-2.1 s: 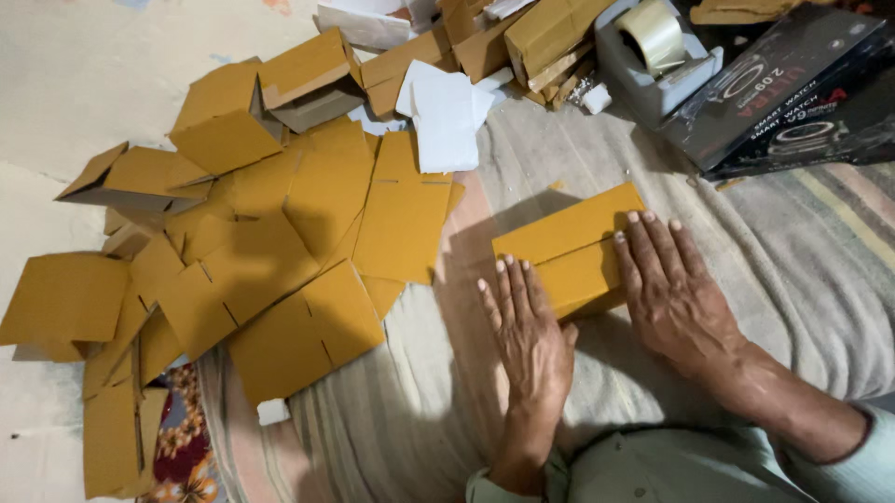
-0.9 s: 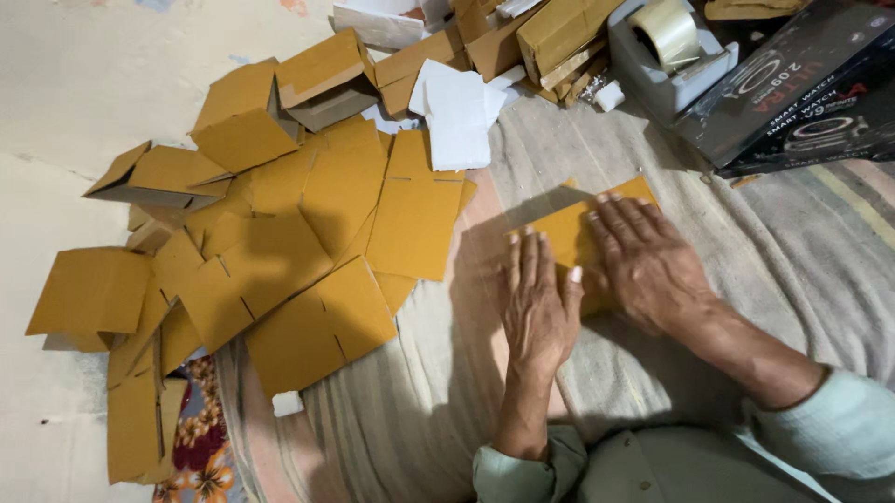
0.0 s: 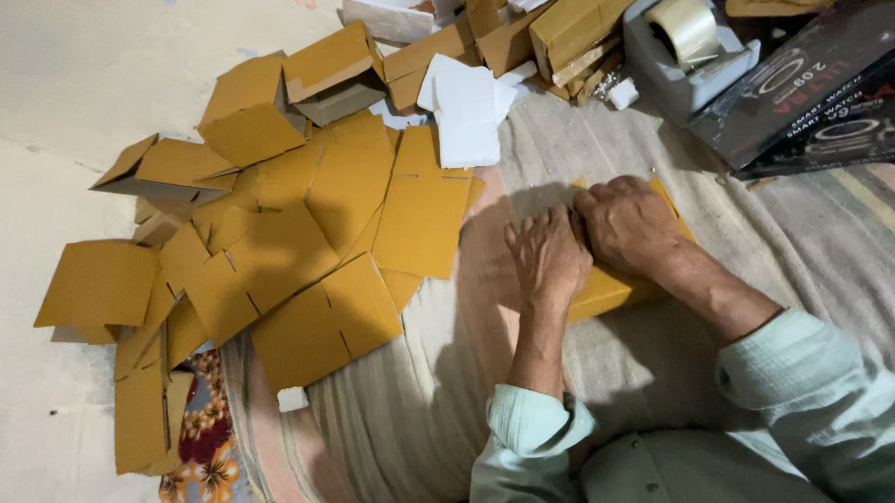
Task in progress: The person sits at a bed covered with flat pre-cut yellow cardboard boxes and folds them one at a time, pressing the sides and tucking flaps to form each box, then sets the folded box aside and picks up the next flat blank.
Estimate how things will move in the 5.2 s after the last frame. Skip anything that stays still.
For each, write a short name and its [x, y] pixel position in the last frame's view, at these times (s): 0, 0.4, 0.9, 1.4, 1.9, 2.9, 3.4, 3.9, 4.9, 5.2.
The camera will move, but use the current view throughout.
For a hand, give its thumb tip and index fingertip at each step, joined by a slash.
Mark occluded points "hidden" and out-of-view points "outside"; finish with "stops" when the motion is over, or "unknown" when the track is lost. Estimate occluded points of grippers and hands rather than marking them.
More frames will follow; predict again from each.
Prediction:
left hand: [573, 228]/[563, 221] [576, 221]/[532, 213] [572, 245]/[534, 215] [567, 238]/[539, 219] [564, 241]/[539, 224] [566, 241]/[537, 229] [568, 238]/[537, 224] [556, 241]/[538, 227] [566, 242]/[534, 226] [570, 247]/[538, 214]
right hand: [570, 219]/[581, 209] [591, 228]/[626, 178] [599, 241]/[634, 181] [621, 221]/[631, 190] [605, 227]/[641, 198] [619, 219]/[644, 202] [619, 218]/[647, 203] [610, 227]/[648, 201] [608, 227]/[645, 200] [592, 250]/[629, 183]

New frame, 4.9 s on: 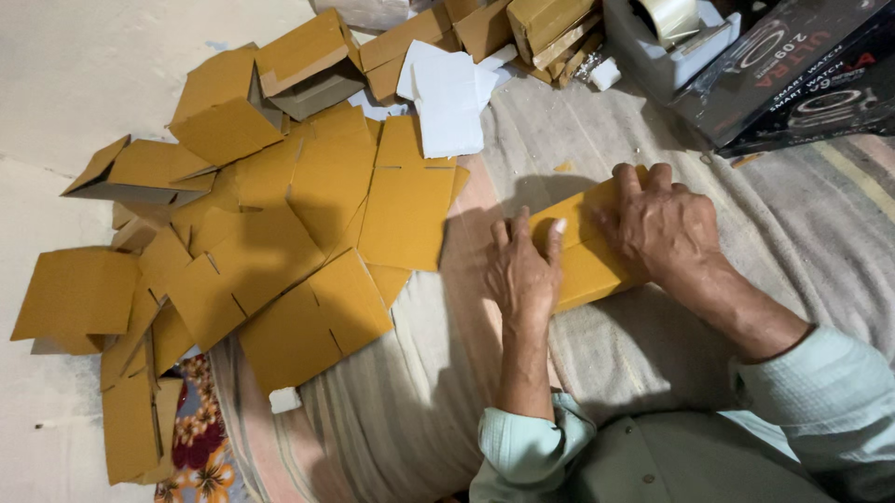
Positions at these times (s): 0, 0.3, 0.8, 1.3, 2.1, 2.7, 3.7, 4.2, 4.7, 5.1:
yellow cardboard box: [587, 239] [592, 237] [590, 239] [591, 234] [591, 236] [588, 236] [590, 236] [597, 232] [587, 235] [577, 200]
left hand: [554, 228]/[521, 213] [558, 233]/[525, 201] [567, 244]/[506, 217] [554, 266]/[519, 232] [578, 271]/[555, 235] [534, 268]/[510, 235] [550, 239]/[518, 215] [558, 231]/[540, 193] [530, 242]/[526, 237] [516, 253]/[487, 212]
right hand: [595, 211]/[630, 182] [580, 235]/[615, 166] [589, 237]/[620, 177] [630, 232]/[634, 177] [607, 264]/[601, 206] [638, 218]/[649, 163] [594, 217]/[599, 167] [561, 229]/[547, 183] [625, 212]/[655, 197] [654, 254]/[634, 203]

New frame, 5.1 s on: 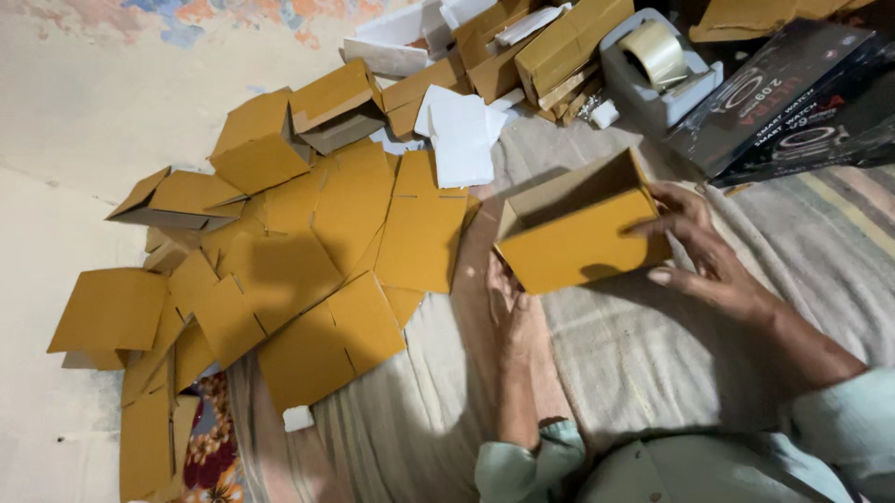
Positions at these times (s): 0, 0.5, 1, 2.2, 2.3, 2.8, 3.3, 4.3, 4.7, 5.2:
yellow cardboard box: [580, 226] [600, 262] [599, 251] [598, 258] [599, 257] [595, 259] [608, 267] stops
left hand: [523, 276]/[497, 238] [532, 300]/[513, 268] [588, 278]/[576, 245] [564, 286]/[548, 275] [554, 278]/[546, 272] [563, 265]/[511, 241] [528, 262]/[518, 236] [547, 257]/[537, 247] [555, 247]/[547, 243] [573, 244]/[557, 245]
right hand: [654, 276]/[634, 229] [691, 249]/[689, 208] [661, 257]/[654, 221] [647, 280]/[631, 249] [640, 272]/[631, 241] [630, 246]/[645, 175] [564, 275]/[576, 221] [609, 228]/[622, 180] [582, 254]/[584, 239] [582, 244]/[602, 228]

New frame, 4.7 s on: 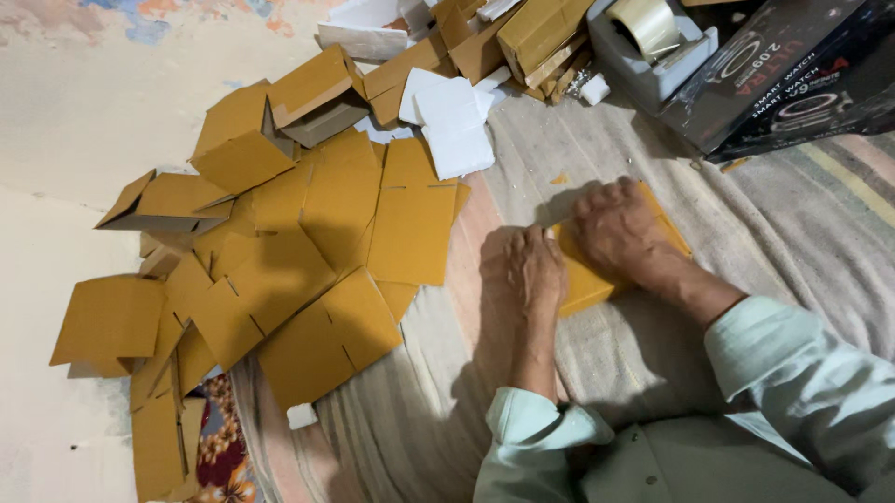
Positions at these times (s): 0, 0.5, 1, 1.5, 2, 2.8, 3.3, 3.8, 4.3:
left hand: [549, 231]/[541, 227] [567, 227]/[552, 228] [531, 253]/[511, 243] [540, 251]/[530, 237] [564, 220]/[557, 227] [563, 212]/[557, 221] [562, 207]/[557, 214] [591, 264]/[572, 226] [570, 319]/[542, 267]
right hand: [576, 238]/[579, 222] [576, 227]/[597, 210] [602, 209]/[611, 166] [563, 225]/[577, 223] [584, 217]/[590, 215] [569, 221]/[571, 207] [583, 229]/[572, 193] [600, 258]/[593, 200] [644, 292]/[619, 214]

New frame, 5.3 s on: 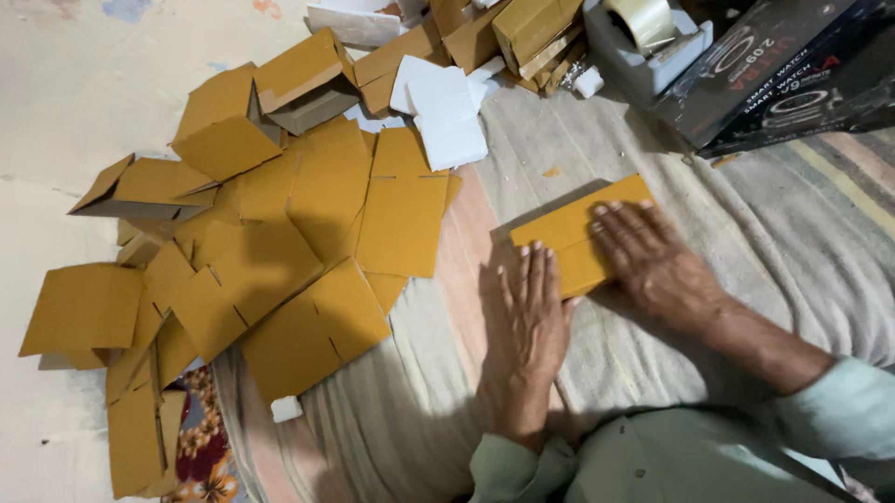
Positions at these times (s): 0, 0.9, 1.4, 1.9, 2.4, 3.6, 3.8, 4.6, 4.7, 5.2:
left hand: [577, 298]/[547, 249] [551, 211]/[546, 208] [556, 204]/[553, 211] [557, 203]/[551, 199] [553, 200]/[547, 218] [586, 300]/[542, 234] [587, 300]/[561, 231] [542, 220]/[525, 213] [543, 222]/[523, 213] [533, 206]/[528, 214]
right hand: [597, 294]/[594, 220] [565, 209]/[578, 200] [553, 210]/[564, 206] [549, 210]/[562, 206] [545, 202]/[572, 201] [610, 289]/[594, 211] [593, 293]/[576, 227] [595, 201]/[603, 169] [592, 201]/[606, 162] [583, 198]/[592, 194]

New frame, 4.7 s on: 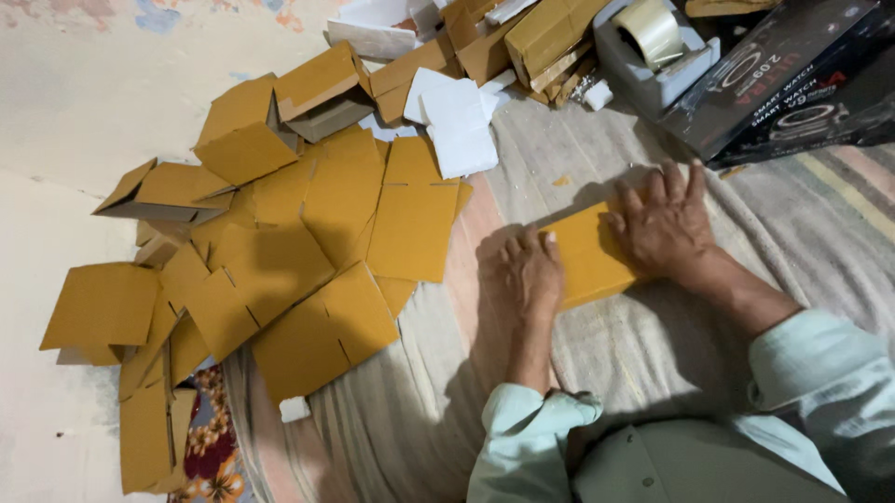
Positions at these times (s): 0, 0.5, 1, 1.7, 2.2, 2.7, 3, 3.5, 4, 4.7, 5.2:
left hand: [551, 231]/[532, 222] [542, 215]/[537, 223] [553, 212]/[544, 223] [569, 217]/[562, 215] [571, 243]/[562, 208] [566, 270]/[553, 237] [594, 312]/[567, 247] [591, 303]/[548, 246] [584, 303]/[547, 246] [586, 306]/[566, 245] [573, 218]/[563, 207]
right hand: [600, 211]/[615, 172] [592, 207]/[601, 204] [564, 214]/[578, 213] [556, 214]/[574, 209] [591, 216]/[597, 180] [594, 261]/[595, 205] [592, 304]/[588, 225] [614, 295]/[612, 214] [609, 296]/[602, 222] [591, 307]/[578, 238] [567, 231]/[570, 203]

